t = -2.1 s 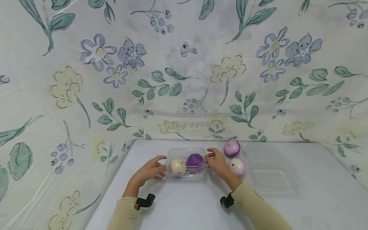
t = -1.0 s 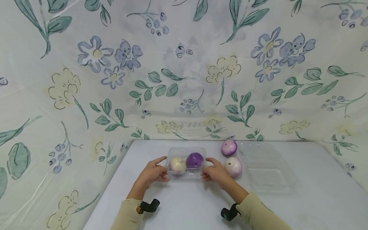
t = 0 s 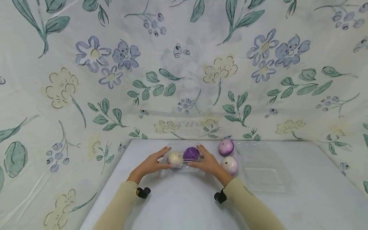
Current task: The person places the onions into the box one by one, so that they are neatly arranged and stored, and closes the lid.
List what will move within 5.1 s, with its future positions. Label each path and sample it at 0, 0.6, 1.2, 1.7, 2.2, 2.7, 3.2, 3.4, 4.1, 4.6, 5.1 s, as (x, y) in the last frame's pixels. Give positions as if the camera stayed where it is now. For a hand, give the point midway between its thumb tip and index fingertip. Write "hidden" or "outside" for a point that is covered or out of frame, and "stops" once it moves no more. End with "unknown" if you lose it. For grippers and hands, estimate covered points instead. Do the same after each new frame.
left hand: (163, 155) (163, 155) (159, 145) (149, 144) (148, 144) (156, 143) unknown
right hand: (183, 154) (183, 153) (188, 147) (208, 145) (223, 144) (237, 147) (250, 151) (253, 154) (257, 162) (261, 165) (263, 169)

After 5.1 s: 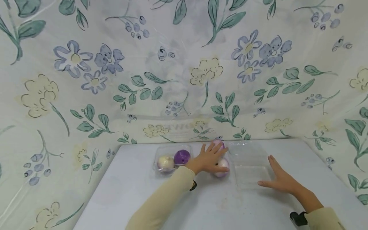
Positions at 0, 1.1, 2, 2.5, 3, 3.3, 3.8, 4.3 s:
pale white-pink onion: (221, 167) (222, 166) (221, 166) (221, 166) (220, 166) (217, 163) (220, 157) (230, 146)

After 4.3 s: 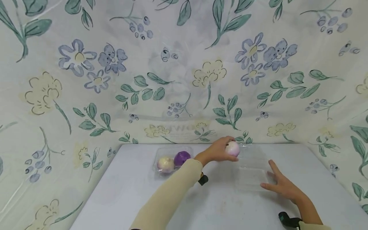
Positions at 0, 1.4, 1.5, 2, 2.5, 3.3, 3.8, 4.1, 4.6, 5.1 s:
pale white-pink onion: (232, 149) (259, 170) (260, 171) (263, 172) (263, 171) (262, 171) stops
left hand: (226, 150) (252, 170) (253, 171) (254, 171) (255, 170) (254, 170) (255, 168) (257, 162) (247, 152) (235, 146)

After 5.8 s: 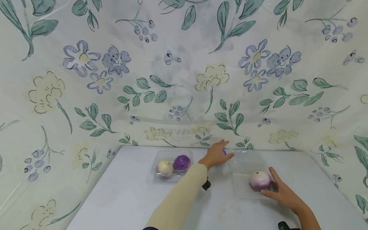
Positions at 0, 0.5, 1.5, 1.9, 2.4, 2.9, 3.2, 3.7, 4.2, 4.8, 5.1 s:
pink-purple onion: (220, 153) (220, 153) (220, 156) (220, 156) (220, 157) (220, 157) (219, 156) (224, 151) (235, 155) (243, 165) (244, 169)
left hand: (221, 147) (218, 146) (216, 156) (216, 158) (216, 158) (216, 158) (213, 155) (219, 150) (231, 155) (238, 165) (240, 169)

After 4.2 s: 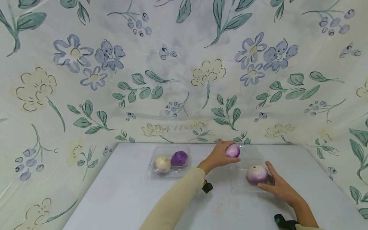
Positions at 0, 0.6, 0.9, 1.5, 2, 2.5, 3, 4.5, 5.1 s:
pink-purple onion: (232, 151) (239, 160) (241, 164) (243, 169) (244, 172) (244, 173) (243, 173) (240, 174) (240, 174)
left hand: (228, 151) (235, 160) (237, 164) (238, 169) (239, 172) (240, 173) (239, 173) (229, 160) (226, 158)

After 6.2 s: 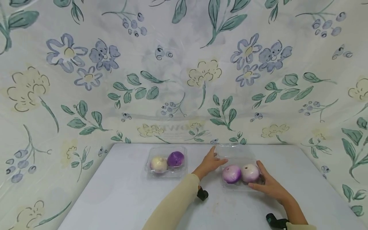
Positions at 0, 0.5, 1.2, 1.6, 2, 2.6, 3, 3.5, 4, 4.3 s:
left hand: (211, 151) (210, 149) (214, 147) (219, 156) (219, 166) (214, 171) (214, 171) (213, 172) (216, 172) (216, 174)

